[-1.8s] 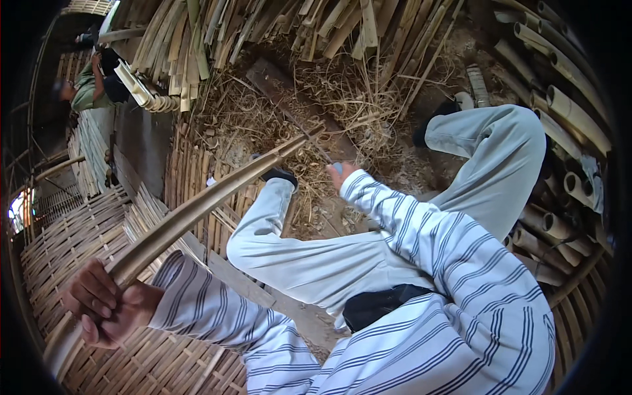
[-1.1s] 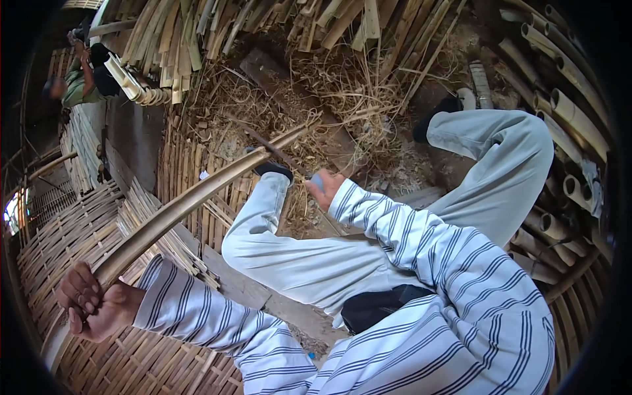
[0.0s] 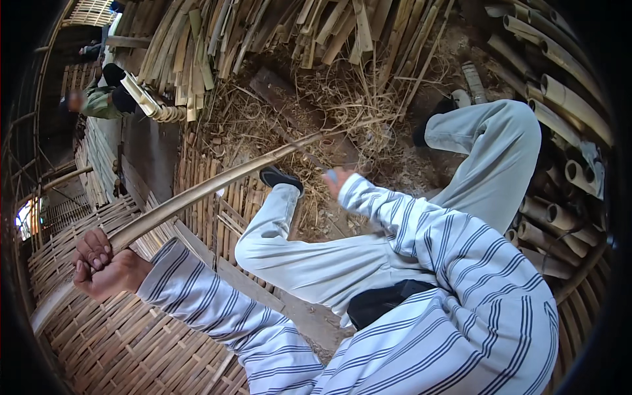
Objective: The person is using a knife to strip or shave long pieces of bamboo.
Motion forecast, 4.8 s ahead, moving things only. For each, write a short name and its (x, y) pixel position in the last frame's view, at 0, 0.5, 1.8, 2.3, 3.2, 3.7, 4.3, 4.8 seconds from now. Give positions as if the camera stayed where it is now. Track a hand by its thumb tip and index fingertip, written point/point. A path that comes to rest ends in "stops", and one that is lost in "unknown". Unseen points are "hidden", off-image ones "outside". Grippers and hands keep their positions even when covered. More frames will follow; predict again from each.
long split bamboo strip: (190, 197) (187, 200) (194, 194) (188, 195) (169, 194) (170, 198) (180, 226) (183, 223)
long knife with pale blue handle: (307, 154) (339, 154) (277, 161) (331, 150) (281, 124) (337, 131) (342, 154) (284, 136)
left hand: (80, 262)/(91, 271) (78, 252)/(90, 267) (75, 265)/(86, 279) (79, 253)/(89, 270) (69, 231)/(79, 246) (74, 235)/(85, 249) (92, 283)/(104, 292) (91, 284)/(104, 293)
right hand: (321, 183)/(332, 175) (339, 169)/(344, 173) (308, 186)/(321, 185) (339, 170)/(355, 166) (329, 166)/(332, 159) (348, 156)/(368, 158) (354, 165)/(371, 166) (322, 170)/(329, 164)

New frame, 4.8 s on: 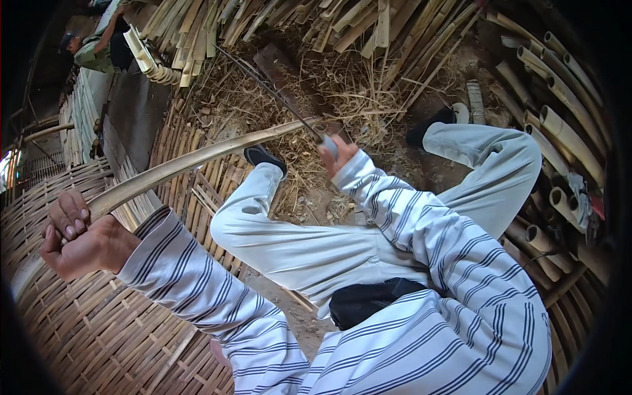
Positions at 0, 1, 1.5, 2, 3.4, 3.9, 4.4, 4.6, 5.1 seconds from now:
long split bamboo strip: (173, 168) (182, 152) (186, 159) (198, 189) (207, 158) (191, 164) (186, 174) (185, 178) (182, 166)
long knife with pale blue handle: (290, 107) (322, 146) (317, 145) (292, 139) (373, 136) (361, 143) (301, 132) (267, 150) (300, 139)
left hand: (50, 226)/(62, 241) (46, 208)/(54, 224) (44, 231)/(51, 246) (79, 287)/(81, 290) (69, 247)/(73, 259) (62, 236)/(68, 249) (62, 244)/(67, 258) (60, 249)/(67, 263) (58, 216)/(65, 233)
right hand: (323, 148)/(329, 145) (331, 157)/(342, 164) (330, 156)/(340, 160) (322, 156)/(332, 159) (350, 157)/(357, 165) (353, 164)/(358, 164) (322, 154)/(330, 172) (306, 172)/(321, 178) (326, 153)/(335, 159)

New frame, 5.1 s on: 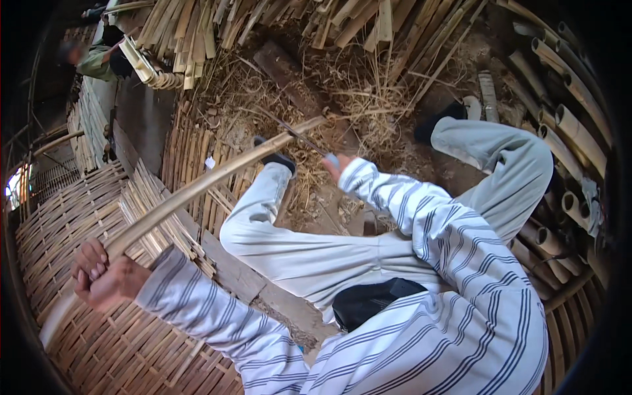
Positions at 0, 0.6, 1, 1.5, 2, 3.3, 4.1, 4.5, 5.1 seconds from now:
long split bamboo strip: (185, 196) (181, 182) (186, 182) (186, 183) (179, 194) (180, 172) (185, 172) (179, 192) (180, 183)
long knife with pale blue handle: (306, 141) (341, 133) (362, 138) (356, 147) (356, 128) (339, 129) (355, 135) (345, 130) (348, 136)
left hand: (79, 262)/(88, 274) (72, 252)/(81, 261) (76, 255)/(85, 266) (77, 254)/(87, 265) (81, 263)/(90, 276) (44, 228)/(65, 251) (59, 234)/(76, 249) (66, 249)/(86, 263) (65, 244)/(83, 259)
right hand: (332, 156)/(343, 159) (344, 151)/(354, 157) (366, 155)/(378, 159) (357, 159)/(366, 162) (363, 142)/(377, 149) (349, 145)/(357, 156) (360, 152)/(375, 156) (353, 146)/(365, 153) (354, 153)/(367, 161)

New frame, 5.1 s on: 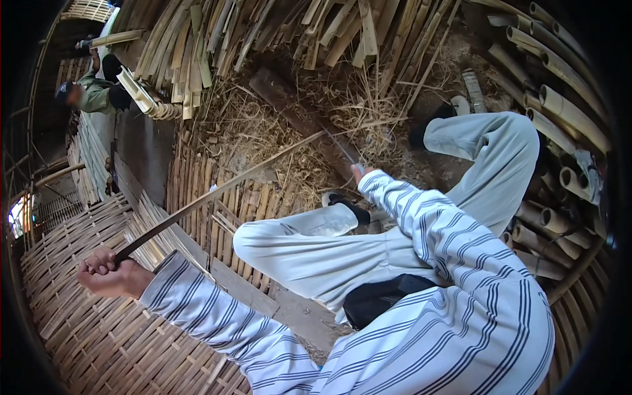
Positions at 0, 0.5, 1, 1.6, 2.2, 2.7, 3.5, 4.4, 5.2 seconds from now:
long split bamboo strip: (193, 205) (192, 225) (149, 272) (153, 267) (158, 271) (142, 306) (289, 279) (289, 258) (282, 272)
long knife with pale blue handle: (345, 152) (352, 154) (340, 127) (399, 105) (394, 106) (398, 100) (405, 95) (385, 84) hidden
left hand: (81, 263)/(99, 278) (84, 265)/(100, 274) (85, 266)/(78, 247) (137, 259)/(119, 251) (130, 256)/(131, 259) (116, 281)/(122, 289) (301, 322)/(302, 315) (320, 303)/(323, 293) (203, 269)/(212, 268)
right hand: (351, 167)/(365, 175) (362, 166)/(370, 171) (344, 152)/(352, 157) (398, 132)/(404, 140) (398, 130)/(405, 136) (403, 114)/(413, 122) (362, 92)/(371, 104) (387, 88)/(397, 95) unknown

